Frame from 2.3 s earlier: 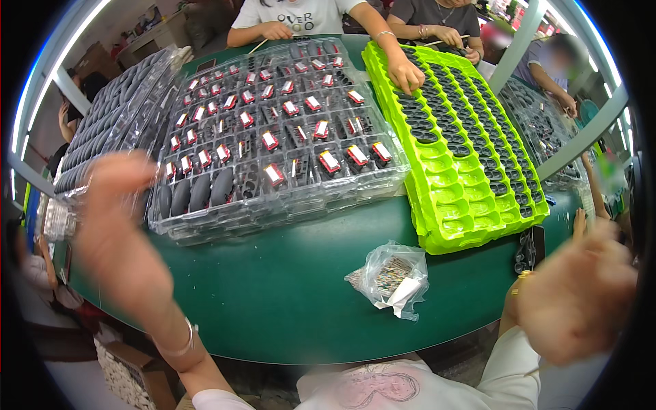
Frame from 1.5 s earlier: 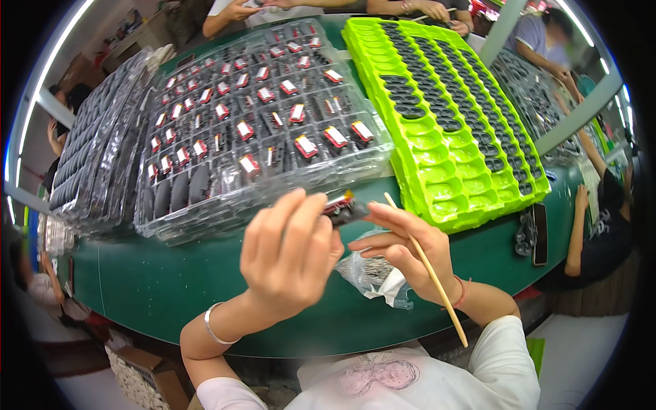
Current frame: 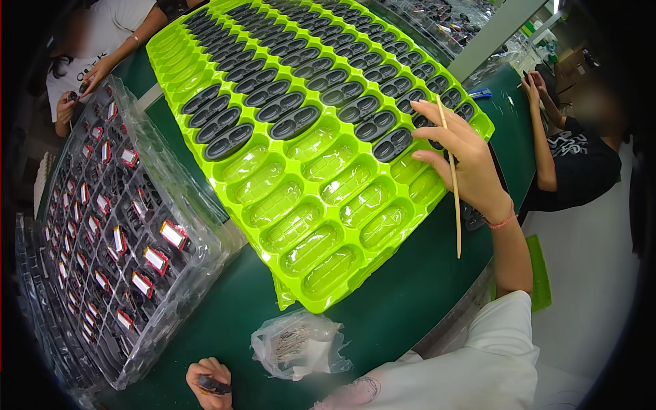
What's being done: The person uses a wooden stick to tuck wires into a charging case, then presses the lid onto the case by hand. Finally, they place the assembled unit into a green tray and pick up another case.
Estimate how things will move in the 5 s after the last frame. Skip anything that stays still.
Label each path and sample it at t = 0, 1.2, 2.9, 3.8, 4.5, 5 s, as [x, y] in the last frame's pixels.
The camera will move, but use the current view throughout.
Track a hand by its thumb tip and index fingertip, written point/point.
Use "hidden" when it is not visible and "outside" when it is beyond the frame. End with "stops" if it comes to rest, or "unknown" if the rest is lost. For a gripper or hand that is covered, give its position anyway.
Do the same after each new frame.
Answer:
wooden stick: [452, 174] [452, 187] [444, 190] [289, 156] [519, 244] [492, 226]
black charging case body with battery: [213, 385] [205, 374] [217, 374] [223, 372] [228, 373] [231, 374]
black oval case lid: [229, 141] [229, 141] [229, 141] [224, 144] [517, 195] hidden
left hand: [214, 397]/[205, 369] [200, 392]/[205, 365] [222, 394]/[215, 364] [231, 393]/[221, 364] [235, 395]/[224, 365] [243, 394]/[229, 366]
right hand: [420, 157]/[423, 135] [424, 156]/[421, 150] [420, 155]/[414, 148] [258, 145]/[257, 131] [520, 209]/[524, 200] [474, 190]/[476, 180]

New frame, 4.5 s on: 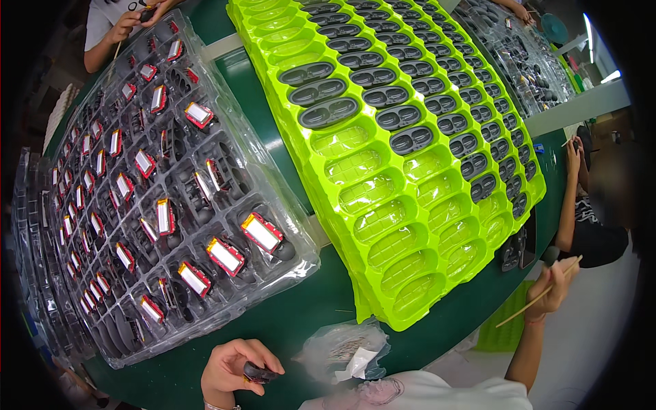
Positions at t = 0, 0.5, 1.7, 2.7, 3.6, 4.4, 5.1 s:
wooden stick: [539, 294] [528, 276] [465, 223] [518, 288] [417, 178] [400, 193] [393, 199]
black charging case body with battery: [260, 373] [264, 374] [263, 372] [260, 368] [271, 381] [266, 376] [262, 379]
black oval case lid: [329, 113] [329, 113] [382, 202] [517, 259] hidden hidden hidden
left hand: [265, 395]/[258, 365] [273, 394]/[265, 366] [273, 392]/[263, 365] [268, 388]/[253, 355] [273, 403]/[275, 370] [273, 403]/[273, 370] [273, 406]/[273, 376]
right hand: [547, 266]/[553, 260] [522, 243]/[527, 236] [428, 207]/[428, 194] [518, 256]/[522, 258] [381, 158]/[385, 146] [387, 185]/[380, 165] [382, 191]/[382, 178]

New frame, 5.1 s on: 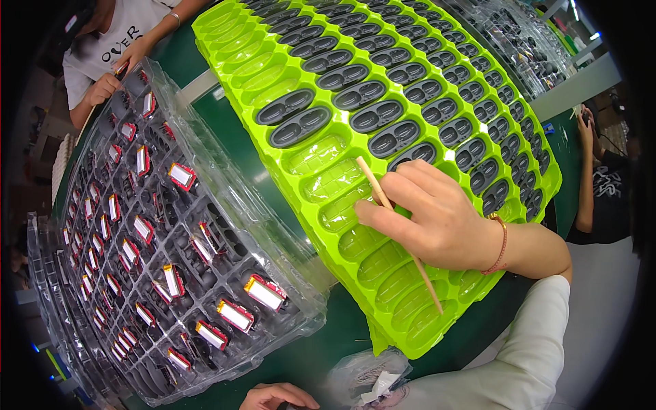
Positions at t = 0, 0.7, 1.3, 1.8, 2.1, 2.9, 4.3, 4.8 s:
wooden stick: [402, 234] [397, 241] [393, 246] [387, 251] [380, 257] [372, 267] [363, 279] [405, 322]
black charging case body with battery: [292, 407] [293, 405] [294, 402] [292, 402] [287, 403] [278, 404] [256, 396] [275, 406]
left hand: outside/[303, 404] outside/[299, 401] outside/[296, 395] outside/[297, 397] outside/[297, 397] [276, 404]/[280, 395] [240, 396]/[253, 381] outside/[285, 390]
right hand: [389, 226]/[387, 213] [388, 228]/[380, 213] [382, 229]/[381, 218] [379, 232]/[373, 219] [375, 241]/[374, 228] [364, 248]/[368, 234] [359, 257]/[359, 233] [354, 258]/[355, 233]

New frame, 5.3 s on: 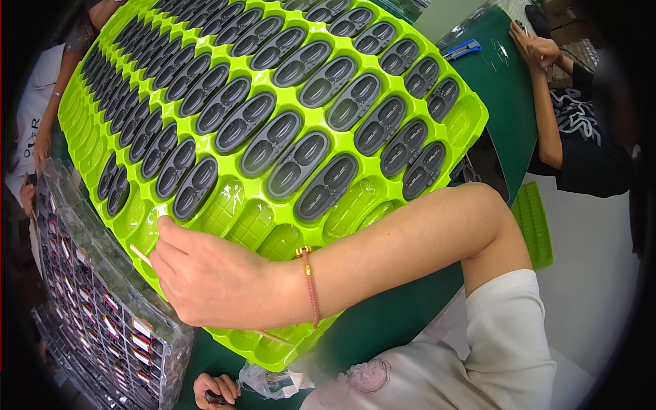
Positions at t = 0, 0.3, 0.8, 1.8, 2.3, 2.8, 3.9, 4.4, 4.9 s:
wooden stick: [205, 303] [202, 299] [206, 298] [207, 299] [209, 301] [206, 301] hidden [206, 299] [241, 174]
right hand: [192, 292]/[185, 265] [197, 291]/[194, 272] [204, 292]/[196, 274] [201, 290]/[187, 270] [200, 291]/[190, 272] [196, 292]/[187, 272] [195, 298]/[185, 274] [194, 291]/[193, 276] [162, 177]/[176, 157]

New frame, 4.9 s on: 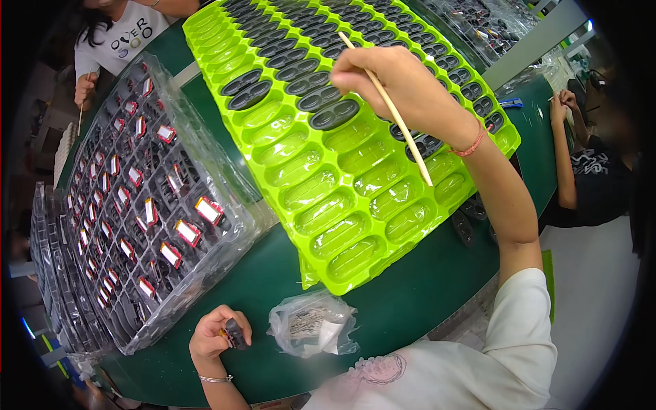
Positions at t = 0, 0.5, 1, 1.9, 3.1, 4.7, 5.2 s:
wooden stick: [391, 106] [373, 120] [399, 224] [320, 343] [324, 353] [318, 356] [324, 367]
black charging case body with battery: [235, 333] [241, 333] [245, 330] [259, 357] [278, 350] [290, 354] [292, 373]
black oval case lid: [334, 114] [329, 115] [310, 200] [278, 346] [286, 347] [285, 356] [293, 369]
left hand: [226, 345]/[236, 326] [234, 347]/[241, 322] [243, 343]/[246, 319] [276, 377]/[252, 352] [271, 367]/[273, 331] [297, 370]/[277, 365] [311, 379]/[290, 357]
right hand: [338, 84]/[347, 81] [351, 121]/[352, 110] [346, 211]/[350, 194] [298, 349]/[276, 329] [297, 358]/[278, 326] [300, 373]/[274, 343] [307, 378]/[288, 354]

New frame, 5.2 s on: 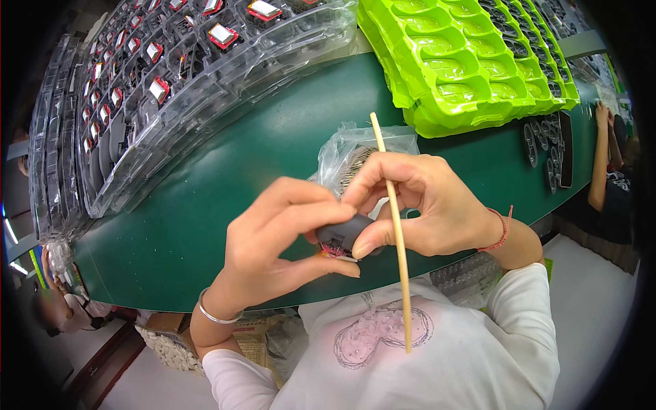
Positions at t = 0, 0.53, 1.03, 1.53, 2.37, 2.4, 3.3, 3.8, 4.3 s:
wooden stick: [399, 232] [385, 188] [394, 191] [413, 204] [410, 209] [412, 209] [436, 141] [424, 147] [432, 147]
black charging case body with battery: [337, 242] [278, 190] [293, 191] [320, 207] [327, 218] [327, 218] [316, 224] stops
black oval case lid: [348, 228] [275, 171] [292, 173] [319, 188] [325, 199] [324, 198] [312, 203] stops
left hand: [354, 266]/[348, 205] [298, 209]/[250, 178] [315, 210]/[271, 177] [342, 226]/[297, 190] [351, 243]/[305, 200] [351, 242]/[305, 200] [344, 250]/[286, 203] [348, 253]/[288, 205] [349, 252]/[290, 204]
right hand: [363, 251]/[344, 203] [382, 190]/[378, 179] [367, 197]/[373, 186] [365, 207]/[374, 194] [359, 215]/[368, 192] [358, 210]/[366, 186] [452, 119]/[385, 141] [439, 125]/[402, 152] [438, 135]/[404, 155]

